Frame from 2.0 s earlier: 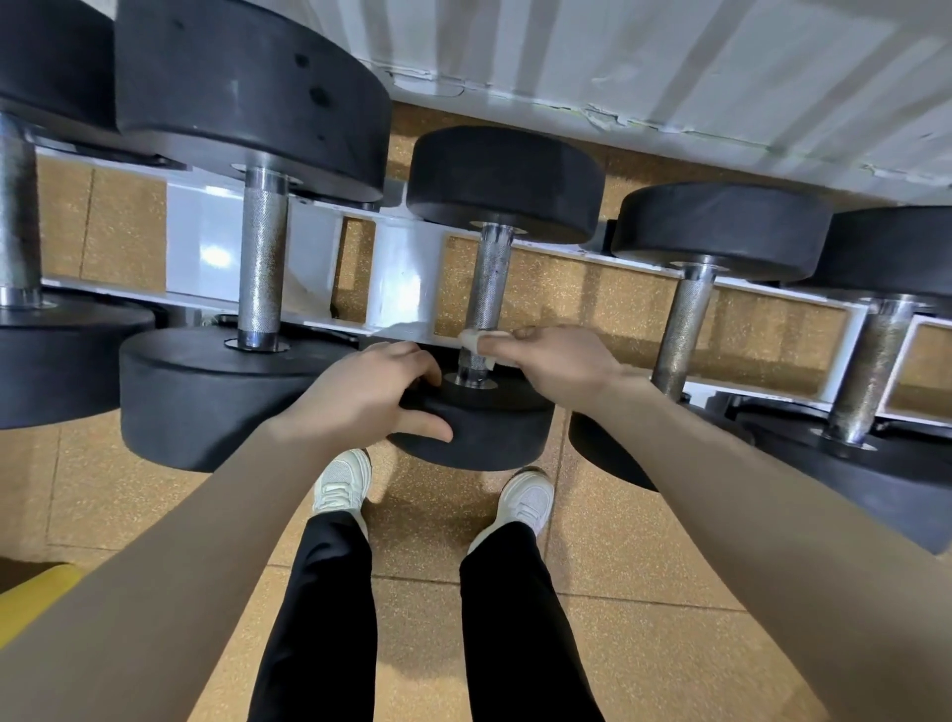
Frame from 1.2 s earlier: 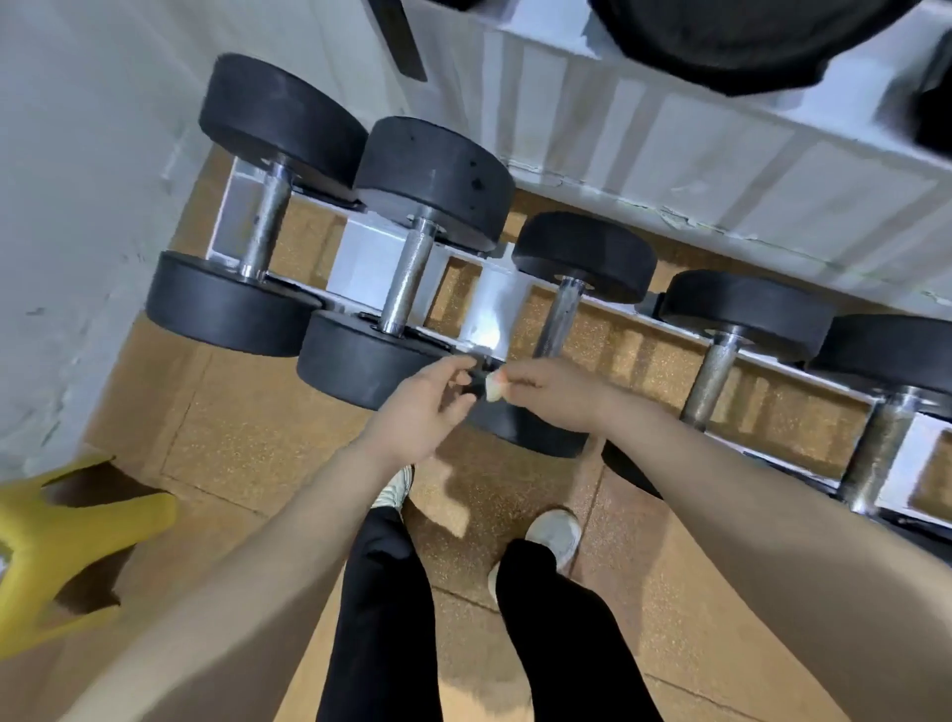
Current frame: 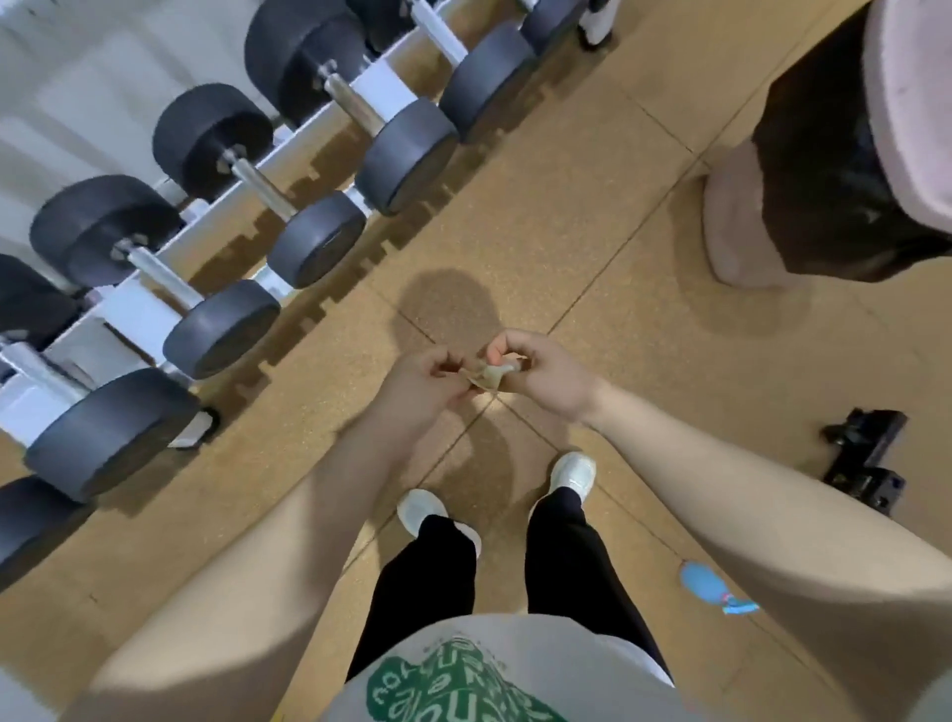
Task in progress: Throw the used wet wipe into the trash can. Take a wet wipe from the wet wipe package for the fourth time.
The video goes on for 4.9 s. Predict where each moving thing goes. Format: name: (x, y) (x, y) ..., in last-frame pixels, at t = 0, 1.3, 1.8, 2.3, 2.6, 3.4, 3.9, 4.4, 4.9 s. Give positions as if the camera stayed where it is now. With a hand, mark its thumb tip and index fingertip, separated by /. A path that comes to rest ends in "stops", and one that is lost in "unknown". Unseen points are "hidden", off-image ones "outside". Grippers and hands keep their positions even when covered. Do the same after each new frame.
white wet wipe: (492, 372) outside outside hidden hidden hidden hidden hidden hidden
pink trash can lid: (919, 97) (919, 97) outside outside outside hidden hidden hidden hidden
left hand: (472, 379)/(478, 373) outside outside outside (951, 49)/outside (733, 690)/outside outside outside outside
right hand: (490, 384)/(492, 369) outside outside outside outside/(949, 61) (700, 524)/(737, 537) outside outside outside

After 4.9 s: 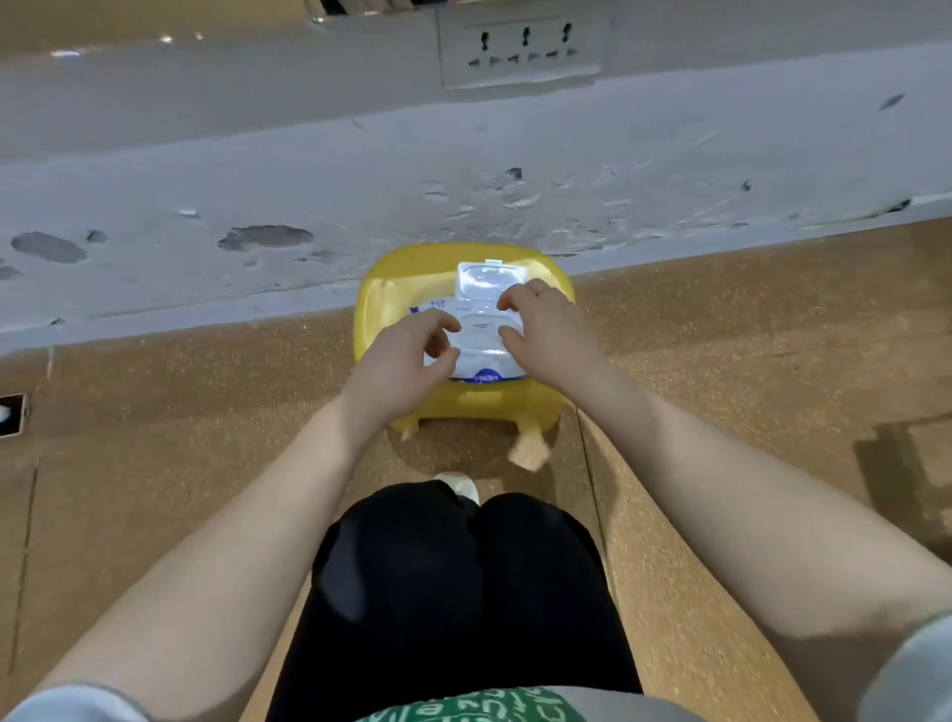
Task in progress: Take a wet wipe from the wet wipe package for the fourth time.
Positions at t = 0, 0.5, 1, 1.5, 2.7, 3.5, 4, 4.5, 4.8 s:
white and blue wet wipe package: (476, 339) (482, 345) (484, 344) (481, 345) (488, 348) (493, 350) (492, 349) (489, 348) (485, 341)
white wet wipe: hidden hidden hidden hidden (494, 329) (501, 328) (499, 322) (498, 323) (504, 308)
left hand: (456, 345)/(461, 328) (468, 337)/(464, 328) (465, 333)/(474, 325) (465, 333)/(472, 330) (480, 334)/(476, 320) (480, 335)/(475, 322) (479, 335)/(472, 321) (490, 320)/(482, 326) (486, 293)/(486, 304)
right hand: (504, 321)/(502, 299) (521, 335)/(504, 327) (502, 333)/(497, 332) (500, 313)/(488, 310) (514, 327)/(507, 326) (517, 319)/(524, 333) (505, 313)/(503, 316) (496, 327)/(488, 315) (501, 327)/(505, 316)

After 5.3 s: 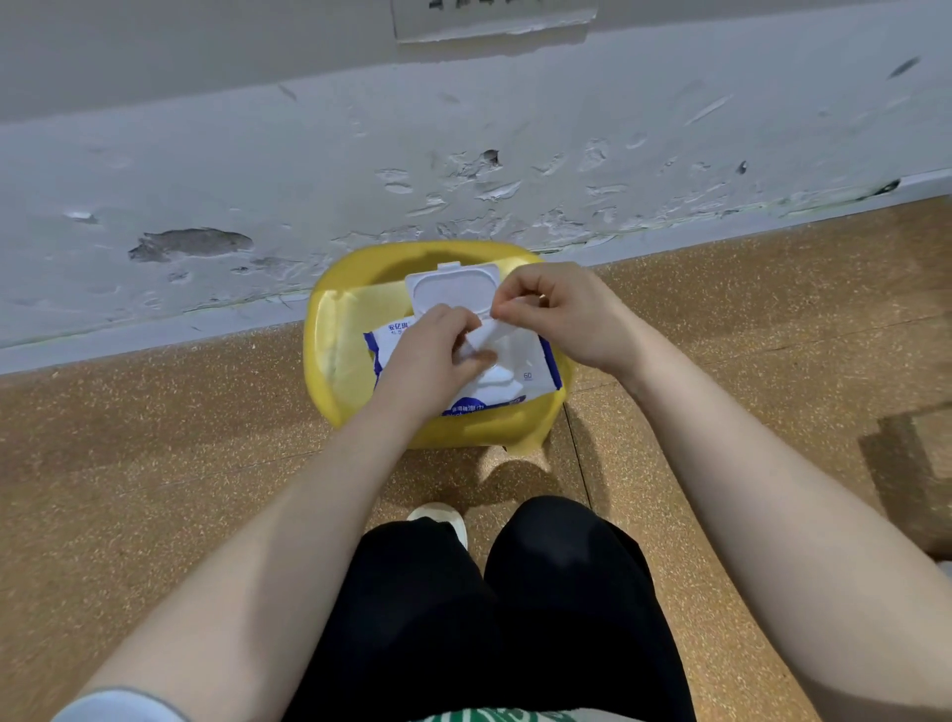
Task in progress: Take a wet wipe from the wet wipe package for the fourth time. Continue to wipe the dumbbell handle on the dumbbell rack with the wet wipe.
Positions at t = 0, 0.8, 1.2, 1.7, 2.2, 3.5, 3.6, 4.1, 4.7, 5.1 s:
white wet wipe: (488, 330) (495, 319) (497, 295) (650, 348) (735, 389) hidden hidden hidden hidden hidden
left hand: (493, 351)/(479, 332) (455, 295)/(454, 328) (411, 291)/(428, 314) (406, 307)/(397, 309) (667, 340)/(628, 332) unknown
right hand: (496, 305)/(492, 313) (529, 303)/(528, 305) (595, 263)/(592, 259) (702, 331)/(674, 310) (786, 350)/(777, 342) unknown

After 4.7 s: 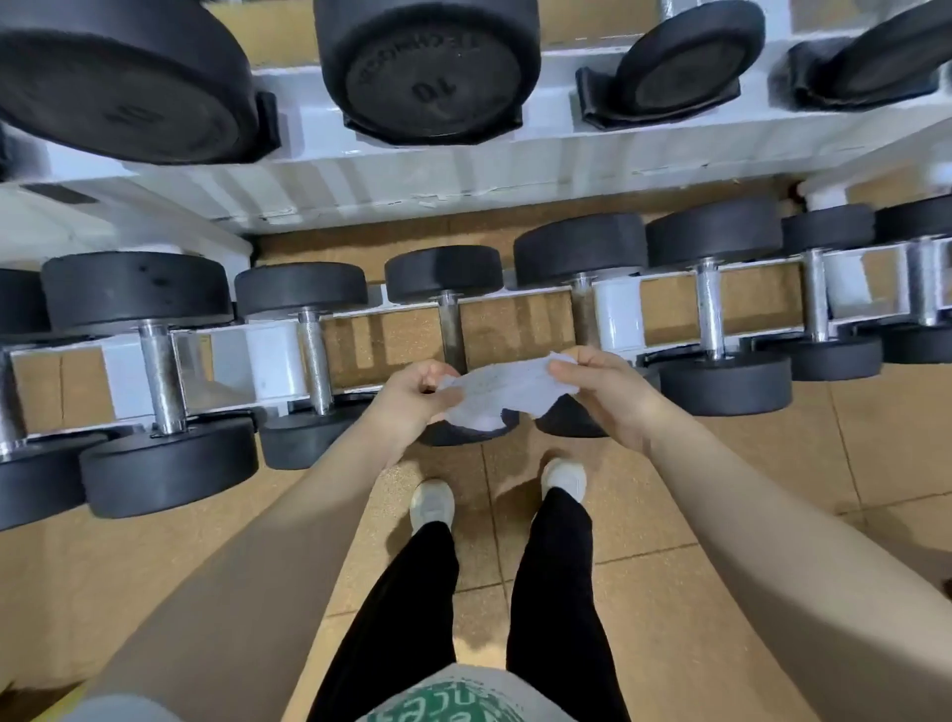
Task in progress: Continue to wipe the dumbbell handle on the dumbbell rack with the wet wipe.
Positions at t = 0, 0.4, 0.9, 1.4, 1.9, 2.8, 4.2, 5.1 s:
white wet wipe: (503, 392) (523, 343) (522, 326) (464, 324) (448, 326) (505, 351) (602, 325) (580, 346)
left hand: (463, 391)/(462, 380) (457, 358)/(459, 351) (445, 372)/(436, 364) (446, 415)/(439, 387) (446, 418)/(437, 388) (503, 354)/(492, 361) (566, 367)/(570, 369) (562, 365)/(568, 367)
right hand: (546, 365)/(544, 370) (570, 302)/(563, 315) (525, 297)/(525, 308) (458, 299)/(460, 300) (437, 312)/(435, 323) (513, 314)/(492, 330) (605, 337)/(591, 331) (584, 335)/(569, 338)

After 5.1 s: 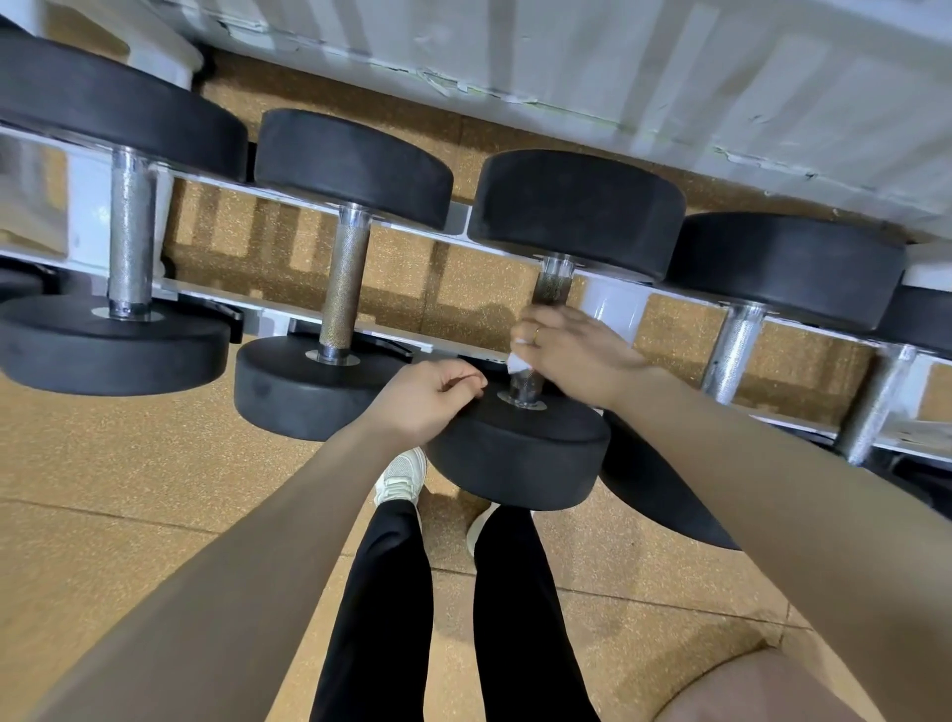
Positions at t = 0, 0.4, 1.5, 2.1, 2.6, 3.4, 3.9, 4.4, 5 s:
white wet wipe: (519, 359) (532, 352) (563, 333) (398, 300) (360, 332) (352, 251) (365, 278) (368, 267) (381, 349)
left hand: (478, 378)/(489, 382) (473, 375)/(487, 380) (470, 367)/(485, 374) (337, 331)/(344, 309) (309, 356)/(318, 307) (299, 389)/(297, 330) (296, 387)/(292, 340) (298, 385)/(287, 324) (320, 327)/(339, 315)
right hand: (526, 348)/(515, 340) (528, 394)/(533, 397) (564, 315)/(551, 316) (416, 260)/(405, 263) (362, 315)/(338, 318) (359, 243)/(366, 247) (327, 332)/(324, 324) (326, 306)/(329, 308) (404, 282)/(373, 286)

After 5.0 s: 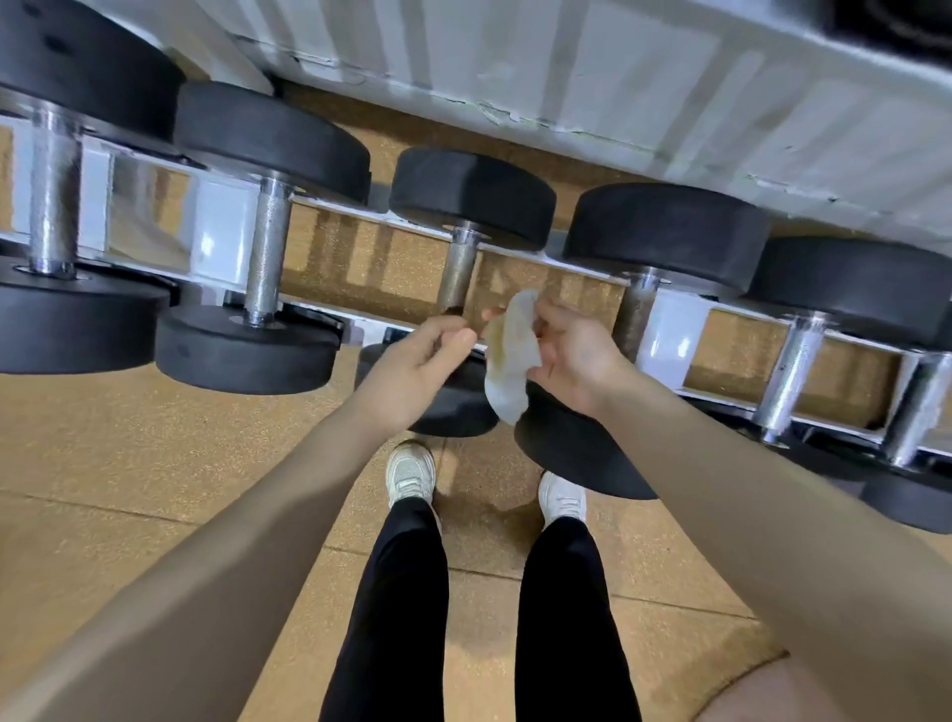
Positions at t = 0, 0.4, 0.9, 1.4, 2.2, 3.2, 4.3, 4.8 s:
white wet wipe: (510, 354) (603, 389) (721, 437) (847, 428) (813, 370) (831, 386) (741, 401) (740, 406)
left hand: (475, 334)/(477, 323) (596, 380)/(586, 379) (697, 386)/(707, 385) (778, 395)/(794, 393) (802, 456)/(765, 432) (797, 446)/(757, 435) (769, 431)/(737, 421) (795, 447)/(751, 430)
right hand: (536, 295)/(504, 298) (632, 350)/(596, 344) (758, 435)/(726, 404) (879, 424)/(852, 403) (848, 338)/(797, 352) (852, 408)/(832, 365) (763, 436)/(766, 438) (768, 426)/(732, 418)

